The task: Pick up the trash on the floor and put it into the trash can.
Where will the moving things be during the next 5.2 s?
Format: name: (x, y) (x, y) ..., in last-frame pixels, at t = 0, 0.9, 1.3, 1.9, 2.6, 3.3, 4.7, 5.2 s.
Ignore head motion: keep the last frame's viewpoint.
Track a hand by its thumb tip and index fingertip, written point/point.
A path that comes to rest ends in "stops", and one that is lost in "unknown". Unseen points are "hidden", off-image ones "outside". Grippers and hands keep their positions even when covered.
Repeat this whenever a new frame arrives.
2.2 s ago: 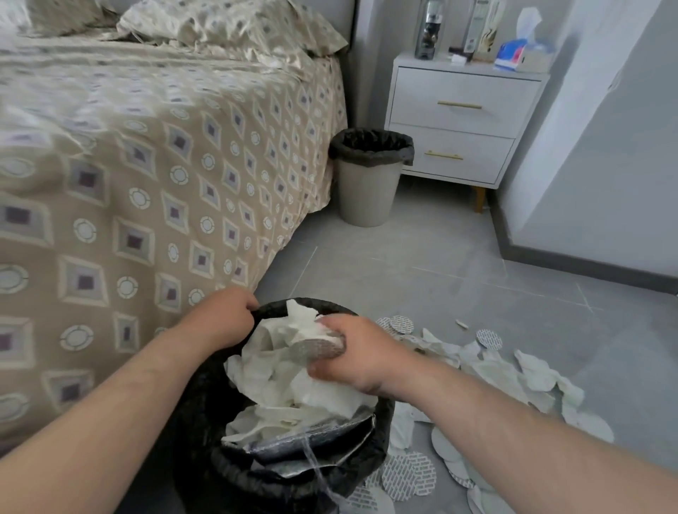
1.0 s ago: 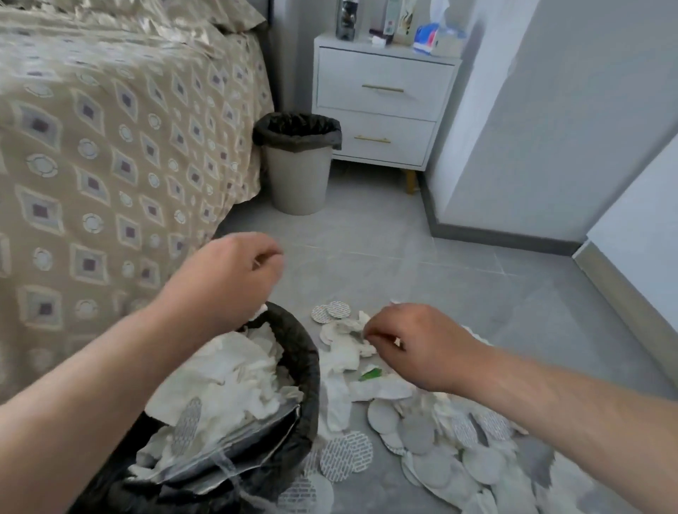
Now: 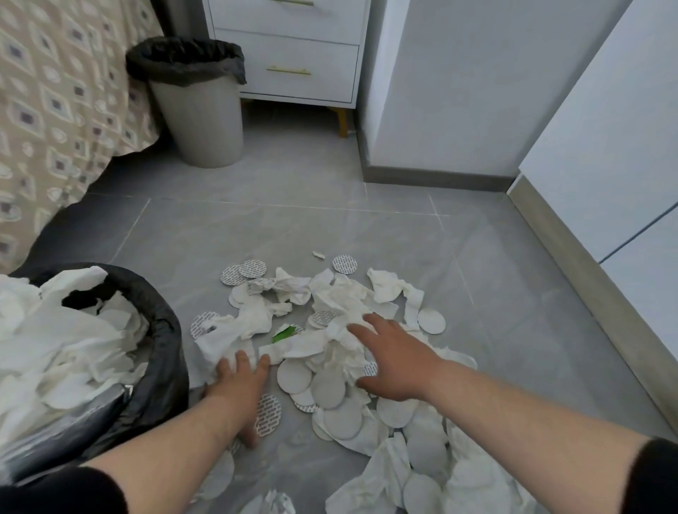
bunch of printed seals and tissue scraps: (238, 355) (279, 405) (292, 381) (247, 315) outside (31, 364) hidden hidden
bunch of large white tissues and round seals: (344, 355) (362, 372) (385, 366) (371, 319) (312, 331) (309, 333) outside outside
left hand: (255, 443)/(263, 349) (262, 407)/(276, 392) (277, 376)/(283, 381) (244, 280)/(246, 288) outside (59, 410)/(75, 313) outside unknown
right hand: (354, 380)/(346, 320) (369, 369)/(377, 359) (389, 359)/(395, 344) (370, 318)/(386, 314) (324, 322)/(320, 315) (318, 324)/(306, 313) outside/(10, 357) outside/(37, 221)

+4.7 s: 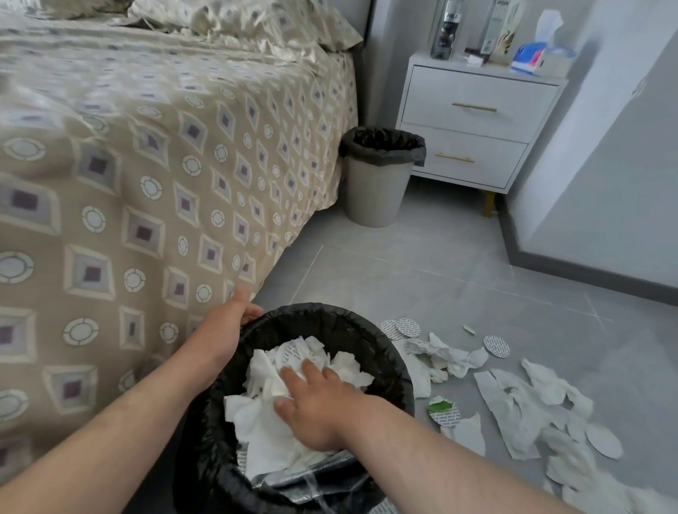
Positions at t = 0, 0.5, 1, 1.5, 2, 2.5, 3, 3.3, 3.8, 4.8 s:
bunch of large white tissues and round seals: (275, 413) (304, 405) stops
bunch of printed seal and clear wrapper scraps: hidden hidden outside outside outside outside outside outside (493, 425) (293, 356)
crumpled white tissue with printed seal: hidden hidden outside outside outside outside outside outside (621, 477) (479, 372)
right hand: (278, 399)/(283, 363) (371, 322)/(370, 281) (537, 411)/(520, 385) outside/(586, 482) outside outside outside outside (615, 478)/(586, 453) (476, 380)/(472, 365)

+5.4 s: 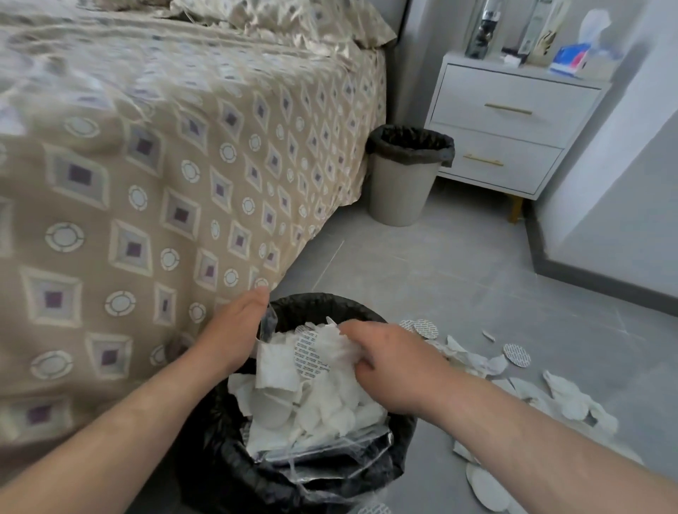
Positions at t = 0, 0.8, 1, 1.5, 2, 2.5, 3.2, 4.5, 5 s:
crumpled white tissue with printed seal: (339, 355) (305, 394) (301, 408) stops
bunch of round seals and twisted tissue: (482, 461) (482, 461) (482, 461) (482, 461) (482, 461) (500, 456) (487, 384) (557, 308) (385, 313)
white tissue strip with round seals: outside outside outside outside outside outside outside (622, 399) (518, 356)
left hand: (266, 284)/(273, 288) (247, 265)/(287, 292) (254, 249)/(304, 259) (610, 348)/(593, 361) outside/(524, 438) (511, 456)/(519, 442) (497, 398)/(491, 396) (540, 330)/(532, 318) (371, 335)/(375, 307)
right hand: (360, 354)/(329, 331) (312, 436)/(325, 341) (379, 392)/(379, 315) (632, 501)/(618, 469) outside outside outside/(645, 513) (652, 420)/(646, 427) (539, 380)/(540, 385)

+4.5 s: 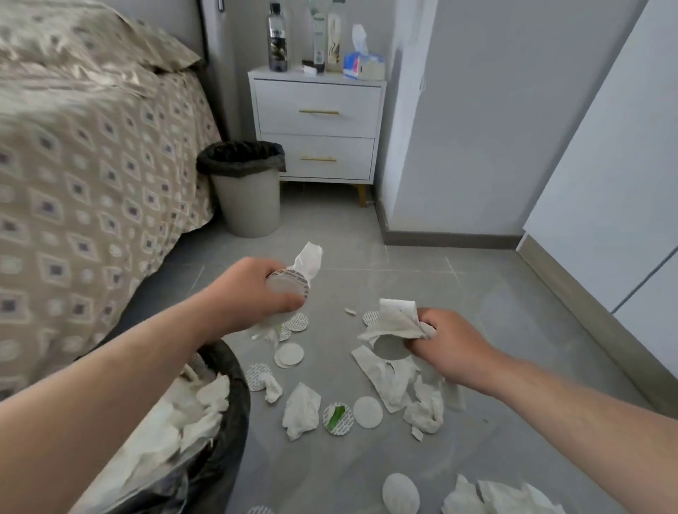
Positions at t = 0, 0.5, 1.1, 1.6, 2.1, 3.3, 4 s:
bunch of round seals and twisted tissue: (293, 278) (137, 332) (166, 388) (128, 415) (128, 415) hidden hidden
white tissue strip with round seals: (397, 329) (325, 323) (320, 318) (311, 325) (172, 364) (150, 384) (150, 384)
left hand: (305, 299)/(300, 291) (152, 355)/(154, 328) (183, 404)/(181, 383) (151, 301)/(164, 317) (96, 289)/(127, 338) (337, 281)/(329, 294) (319, 342)/(288, 322)
right hand: (408, 337)/(406, 344) (310, 339)/(314, 343) (292, 333)/(291, 337) (278, 337)/(275, 343) (146, 369)/(140, 369) (373, 302)/(370, 312) (470, 387)/(462, 383)

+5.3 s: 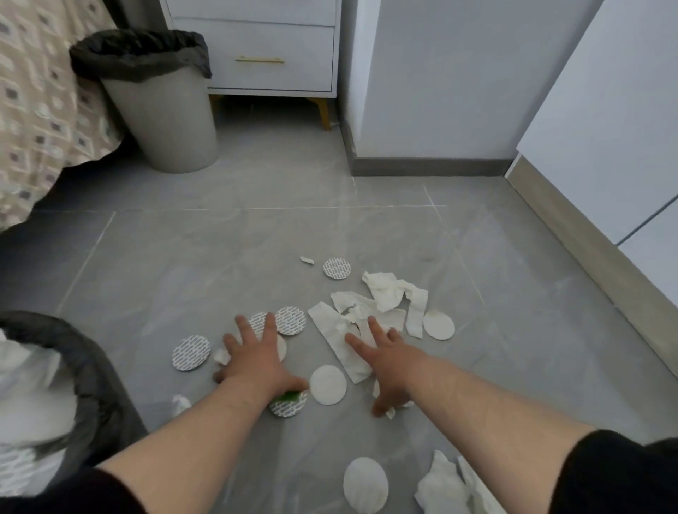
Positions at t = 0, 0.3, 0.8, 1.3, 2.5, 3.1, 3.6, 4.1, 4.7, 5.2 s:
bunch of round seals with green scrap: (286, 400) (280, 384) (298, 386) (323, 401) (330, 334) outside outside hidden hidden (35, 421)
long crumpled white tissue bunch: (350, 339) (357, 352) (379, 390) (366, 388) (404, 368) (220, 262) (117, 315) outside outside outside
left hand: (309, 384)/(269, 311) (303, 375)/(287, 323) (287, 379)/(286, 367) (333, 444)/(334, 353) (315, 338)/(306, 356) outside outside outside outside (294, 364)/(289, 351)
right hand: (379, 413)/(346, 330) (383, 401)/(356, 352) (403, 404)/(395, 401) (380, 457)/(350, 360) (422, 368)/(408, 373) (193, 288)/(197, 293) outside/(10, 372) outside outside (378, 356)/(363, 332)

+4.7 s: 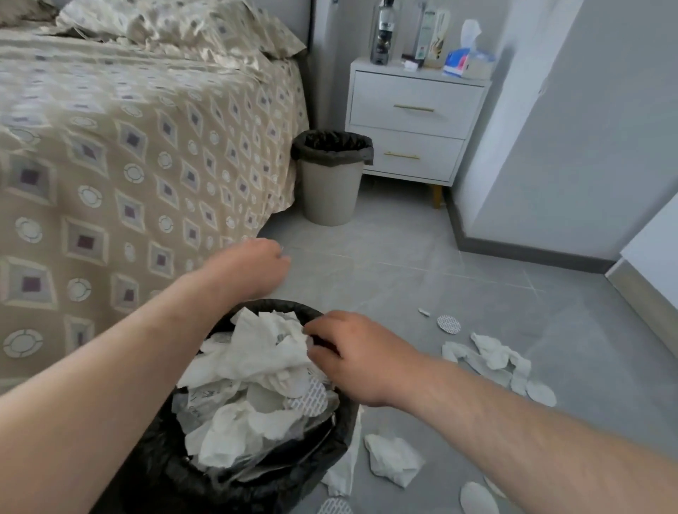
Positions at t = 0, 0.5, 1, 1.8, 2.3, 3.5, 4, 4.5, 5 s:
small bunch of crumpled tissue scraps and seal: (398, 384) (398, 384) (398, 384) (410, 402) (398, 402) (393, 474) (397, 486) (397, 504) (443, 363)
large crumpled white tissue bunch: outside outside outside outside outside outside outside outside (617, 397)
left hand: (280, 256)/(270, 272) (449, 382)/(436, 374) (386, 374)/(359, 367) (416, 401)/(409, 396) (398, 399)/(400, 389) (388, 464)/(390, 455) (395, 467)/(397, 463) (393, 484)/(399, 477) (448, 350)/(450, 343)
right hand: (309, 341)/(300, 329) (525, 386)/(507, 370) (582, 440)/(562, 421) outside/(598, 511) outside outside/(489, 512) outside/(488, 489) outside (542, 401)/(546, 380)

